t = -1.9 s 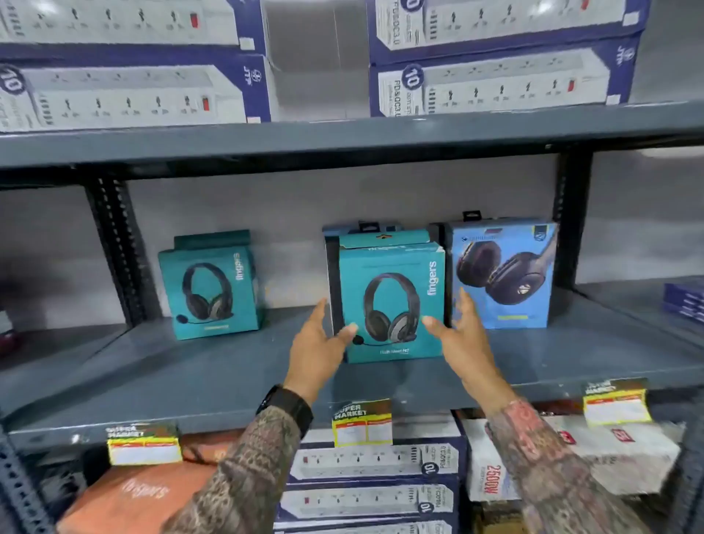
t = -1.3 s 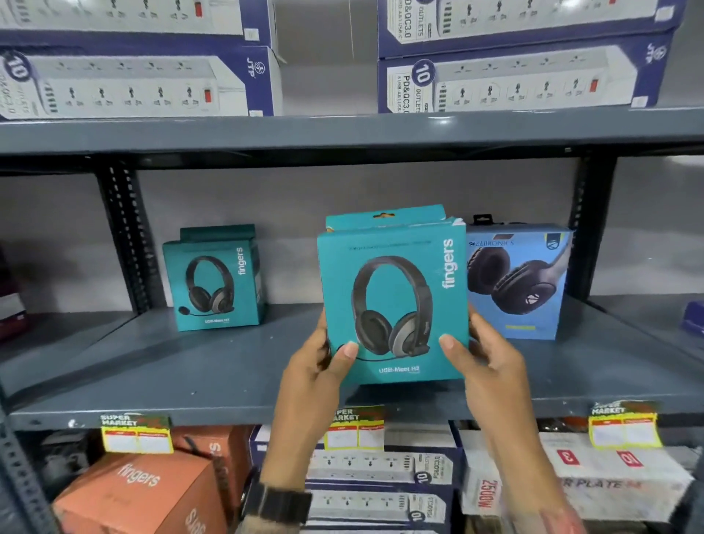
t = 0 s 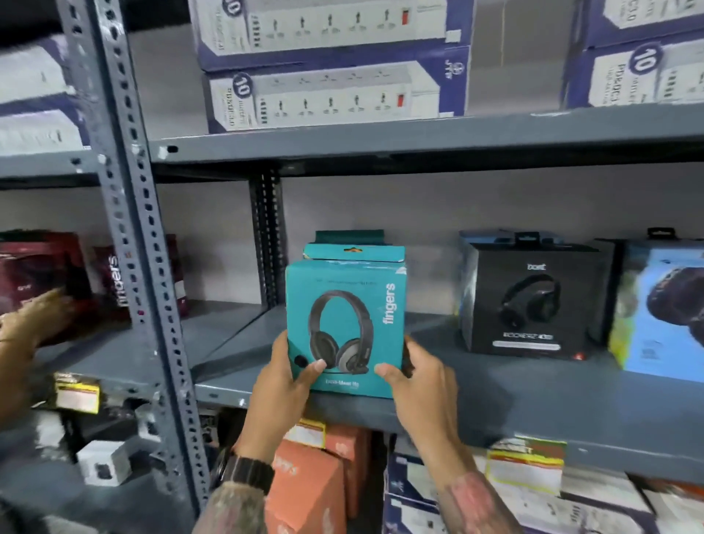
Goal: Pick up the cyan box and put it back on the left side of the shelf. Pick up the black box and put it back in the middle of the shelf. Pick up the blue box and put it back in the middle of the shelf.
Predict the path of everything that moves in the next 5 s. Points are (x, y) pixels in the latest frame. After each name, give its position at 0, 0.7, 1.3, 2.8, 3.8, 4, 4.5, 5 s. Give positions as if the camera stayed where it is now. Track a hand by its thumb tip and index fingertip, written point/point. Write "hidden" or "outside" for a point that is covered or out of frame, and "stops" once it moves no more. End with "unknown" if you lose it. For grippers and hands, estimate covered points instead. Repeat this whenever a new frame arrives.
cyan Fingers headset box: (345, 324) (338, 281) stops
black boAt headphone box: (530, 299) (530, 299) (530, 299) (477, 335) (362, 323) stops
blue Zebronics headphone box: (663, 310) (663, 310) (663, 310) (663, 310) (663, 310) (663, 310) (663, 310) outside
left hand: (320, 360)/(302, 329) (300, 328)/(271, 304) (500, 324)/(455, 295) (431, 377)/(409, 340) (385, 359)/(382, 337) (534, 340)/(551, 322) (679, 333)/(614, 298) (701, 333)/(690, 310)
right hand: (375, 364)/(389, 333) (364, 335)/(385, 299) (568, 326)/(606, 302) (543, 384)/(560, 342) (530, 348)/(540, 319) (662, 345)/(677, 318) outside outside

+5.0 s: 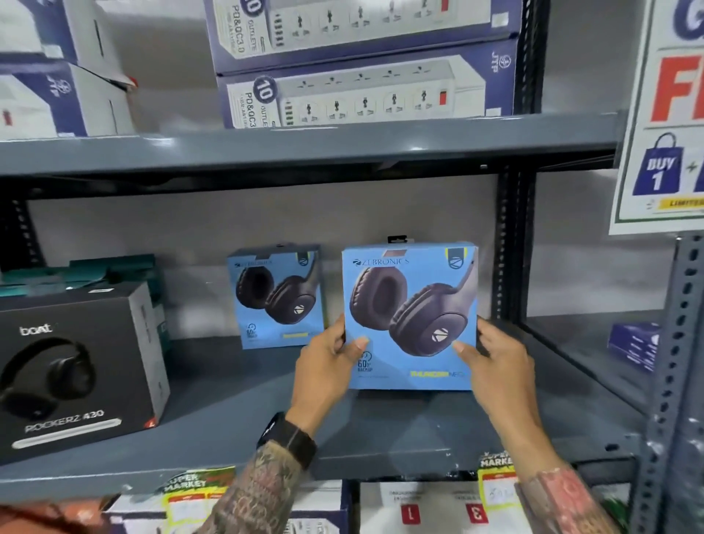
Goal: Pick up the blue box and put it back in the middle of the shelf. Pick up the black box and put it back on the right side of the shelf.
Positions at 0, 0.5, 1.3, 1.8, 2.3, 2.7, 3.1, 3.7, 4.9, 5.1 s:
black boAt headphone box: (72, 369) (72, 369) (72, 369) (72, 369) (72, 369) (86, 367) (98, 371) (409, 339) (411, 306) (413, 307)
blue Zebronics headphone box: (409, 317) (266, 395) (252, 331) (259, 323) stops
left hand: (361, 336)/(365, 315) (170, 441)/(187, 371) (220, 360)/(222, 336) (234, 353)/(221, 324) (44, 406)/(36, 383) (3, 427)/outside outside (358, 386)/(336, 335) (344, 295)/(354, 319) (344, 294)/(354, 319)
right hand: (458, 347)/(453, 326) (360, 444)/(370, 375) (290, 362)/(286, 333) (294, 353)/(312, 319) (152, 390)/(160, 360) (128, 401)/(124, 358) (147, 404)/(173, 360) (464, 387)/(462, 344) (434, 310)/(439, 303) (437, 310)/(439, 302)

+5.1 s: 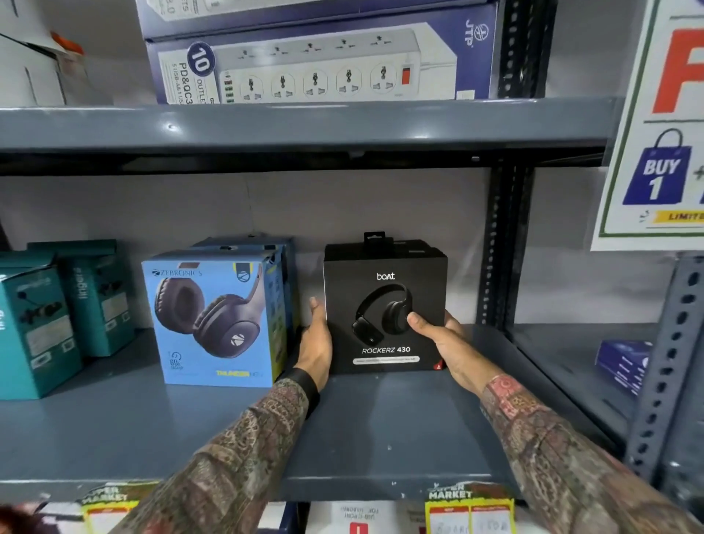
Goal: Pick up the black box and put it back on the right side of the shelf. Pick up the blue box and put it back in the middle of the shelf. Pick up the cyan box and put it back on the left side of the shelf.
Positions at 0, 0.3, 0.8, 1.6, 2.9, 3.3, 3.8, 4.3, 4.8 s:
cyan Fingers headset box: (31, 328) (31, 328) (31, 328) (31, 328) (31, 328) (31, 328) (31, 328) (31, 328) (97, 319)
black boAt headphone box: (385, 312) (397, 324) (413, 346) (470, 341) (470, 341) (470, 341) (470, 341) (470, 341) hidden
blue Zebronics headphone box: (213, 319) (213, 319) (213, 319) (213, 319) (178, 353) (158, 366) stops
black boAt headphone box: (376, 247) (387, 253) (400, 267) (341, 321) (341, 321) (341, 321) (341, 321) (341, 321) hidden
blue Zebronics headphone box: (269, 249) (269, 249) (269, 249) (269, 249) (225, 258) (210, 263) (156, 324) stops
cyan Fingers headset box: (95, 297) (95, 297) (95, 297) (95, 297) (95, 297) (95, 297) (95, 297) (95, 297) (57, 246)
left hand: (309, 294)/(327, 319) (317, 306)/(357, 317) (320, 340)/(354, 362) (169, 357)/(127, 306) (135, 395)/(145, 368) (112, 414)/(125, 384) (76, 416)/(82, 365) outside outside/(27, 328)
right hand: (406, 318)/(412, 308) (420, 334)/(431, 334) (442, 377)/(447, 356) (188, 383)/(261, 317) (195, 408)/(225, 366) (170, 429)/(205, 389) (172, 439)/(265, 378) outside/(21, 351) (26, 355)/(57, 331)

